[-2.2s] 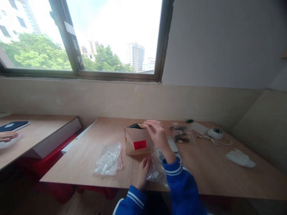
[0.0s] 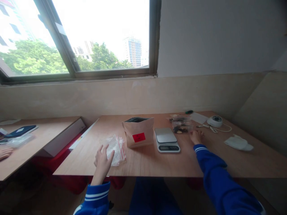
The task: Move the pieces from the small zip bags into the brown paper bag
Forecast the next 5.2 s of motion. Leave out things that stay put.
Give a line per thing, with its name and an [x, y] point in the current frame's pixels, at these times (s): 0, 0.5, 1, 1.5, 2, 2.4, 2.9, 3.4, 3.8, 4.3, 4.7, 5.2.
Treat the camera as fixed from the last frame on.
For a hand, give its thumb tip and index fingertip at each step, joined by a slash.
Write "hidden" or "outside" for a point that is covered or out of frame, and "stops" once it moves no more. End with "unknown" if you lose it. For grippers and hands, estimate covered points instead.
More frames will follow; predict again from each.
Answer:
small clear zip bag: hidden [182, 143] [158, 173] [155, 172] [156, 175] [171, 164] [158, 159] [148, 147] [148, 149] [148, 149] [147, 151] [147, 151]
bunch of cream and dark dried pieces: hidden hidden hidden hidden hidden hidden hidden hidden [151, 151] [153, 152] [154, 146] [152, 123]
left hand: [112, 150]/[109, 146] [147, 151]/[145, 144] [154, 166]/[153, 164] [159, 162]/[156, 163] [161, 166]/[156, 171] [161, 168]/[159, 172] [151, 159]/[152, 154] [145, 150]/[144, 144] [145, 151]/[145, 145] [144, 151]/[146, 148] stops

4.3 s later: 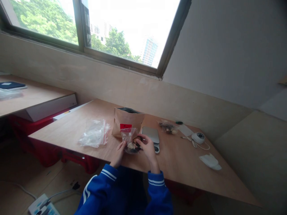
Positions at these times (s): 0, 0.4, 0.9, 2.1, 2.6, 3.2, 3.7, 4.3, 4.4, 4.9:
bunch of cream and dark dried pieces: [134, 144] [137, 139] [142, 117] hidden hidden hidden hidden hidden hidden hidden
dark brown dried pieces: hidden hidden hidden [133, 148] [132, 146] [133, 146] [133, 148] [143, 138] [148, 130] [132, 110]
left hand: [126, 141]/[129, 140] [125, 141]/[128, 140] [124, 141]/[128, 141] [124, 140]/[130, 140] [124, 143]/[129, 138] [129, 146]/[131, 140] stops
right hand: [136, 139]/[137, 135] [138, 135]/[139, 131] [148, 114]/[150, 110] [143, 127]/[138, 128] [135, 145]/[130, 141] [137, 145]/[134, 139] [134, 146]/[132, 141] [144, 137]/[146, 135] [149, 129]/[150, 127] [133, 110]/[132, 109]

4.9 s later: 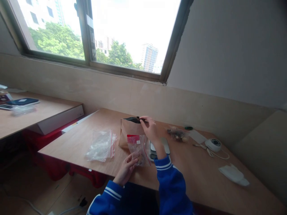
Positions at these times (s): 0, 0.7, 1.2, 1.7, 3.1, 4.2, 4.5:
small clear zip bag: [139, 150] [138, 151] [139, 153] [138, 151] [145, 164] [113, 149] [104, 145]
tan dried piece: [139, 159] [139, 159] [141, 158] [146, 122] hidden hidden hidden
left hand: [138, 159]/[139, 151] [138, 159]/[139, 151] [138, 159]/[138, 151] [138, 158]/[139, 152] [144, 161]/[141, 163] unknown
right hand: [141, 120]/[139, 119] [144, 156]/[142, 153] [140, 158]/[141, 151] [147, 124]/[150, 122] [152, 156]/[150, 154] [171, 138]/[176, 132] unknown

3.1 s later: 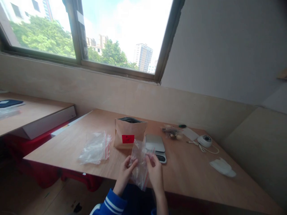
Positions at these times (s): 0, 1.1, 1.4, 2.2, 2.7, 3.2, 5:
small clear zip bag: [141, 164] [108, 151] [99, 148] stops
small clear zip bag: [173, 133] [172, 131] [169, 134] [145, 162] [133, 170] [132, 167] [135, 152]
right hand: [147, 156]/[146, 154] [167, 136]/[171, 130] unknown

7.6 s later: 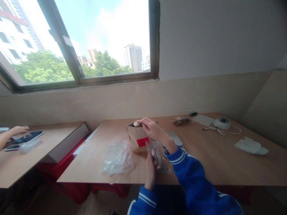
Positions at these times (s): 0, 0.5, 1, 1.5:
right hand: [143, 124]/[136, 124] [145, 119]/[141, 112] [166, 140]/[163, 141] [157, 171]/[153, 161]

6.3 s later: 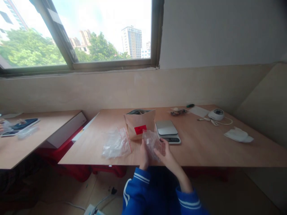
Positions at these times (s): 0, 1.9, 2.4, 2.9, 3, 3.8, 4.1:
small clear zip bag: [153, 144] hidden [116, 144] stops
small clear zip bag: [178, 112] [179, 111] [199, 116] [175, 157] [167, 155] [168, 162] [164, 161]
right hand: [156, 150]/[160, 140] [177, 115]/[175, 116] [202, 108]/[201, 110] [183, 141]/[182, 140] [179, 142]/[179, 141] [161, 154]/[157, 156] [162, 153]/[160, 157]

